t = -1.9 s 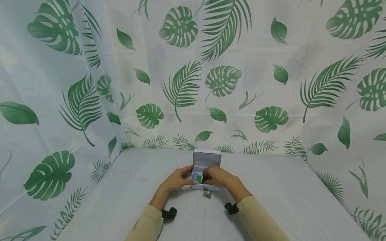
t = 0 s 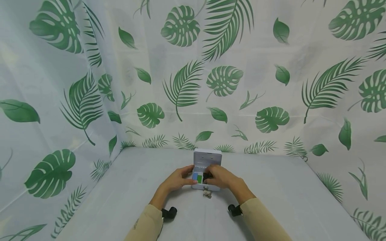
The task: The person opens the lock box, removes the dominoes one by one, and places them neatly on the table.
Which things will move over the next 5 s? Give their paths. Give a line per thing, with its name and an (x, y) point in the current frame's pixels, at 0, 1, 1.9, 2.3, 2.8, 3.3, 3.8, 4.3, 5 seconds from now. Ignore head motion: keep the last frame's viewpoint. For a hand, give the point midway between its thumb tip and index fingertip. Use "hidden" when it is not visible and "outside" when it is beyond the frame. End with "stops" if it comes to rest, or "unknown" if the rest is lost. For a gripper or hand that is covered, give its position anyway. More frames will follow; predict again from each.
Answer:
black domino: (207, 176) (209, 173) (212, 173) (214, 173) (218, 173) (221, 173) (224, 172) (227, 173) (230, 177)
right hand: (211, 177) (213, 174) (218, 175) (220, 175) (224, 174) (227, 174) (230, 174) (232, 175) (236, 179)

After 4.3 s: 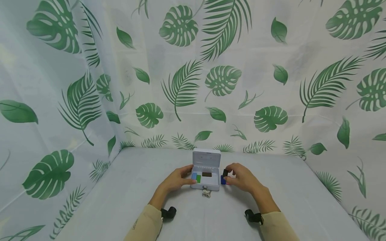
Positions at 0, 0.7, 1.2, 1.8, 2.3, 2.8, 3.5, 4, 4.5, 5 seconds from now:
black domino: (226, 173) (229, 176) (233, 178) stops
right hand: (231, 174) (235, 178) (238, 180) (239, 181) (239, 181) (239, 181) (238, 180) (239, 180) (237, 176) (236, 174)

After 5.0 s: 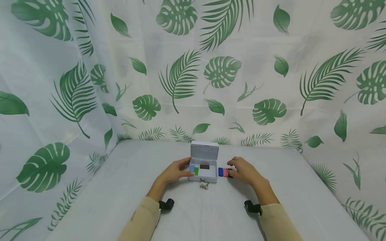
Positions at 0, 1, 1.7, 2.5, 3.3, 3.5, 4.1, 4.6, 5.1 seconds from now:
right hand: (234, 168) (228, 166) (221, 164) (216, 165) (212, 167) (213, 166) (209, 167) stops

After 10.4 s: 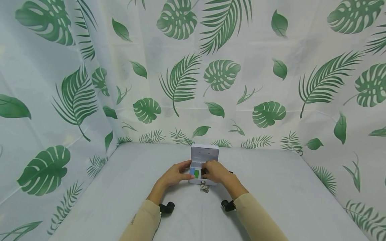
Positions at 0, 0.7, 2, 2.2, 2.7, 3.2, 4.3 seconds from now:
brown domino: (204, 171) (203, 171) (207, 167) (208, 167) (210, 167) (215, 166) (224, 167)
right hand: (208, 175) (207, 174) (212, 168) (213, 167) (216, 166) (220, 166) (229, 166)

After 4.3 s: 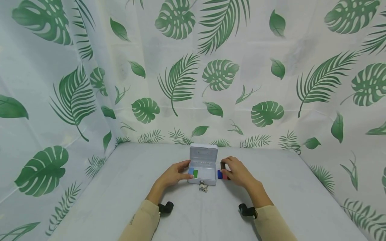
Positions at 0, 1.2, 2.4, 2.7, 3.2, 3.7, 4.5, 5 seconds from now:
brown domino: (223, 166) (232, 171) (234, 172) (234, 173) (234, 173) stops
right hand: (228, 166) (236, 171) (239, 175) (239, 175) (238, 176) (238, 175) stops

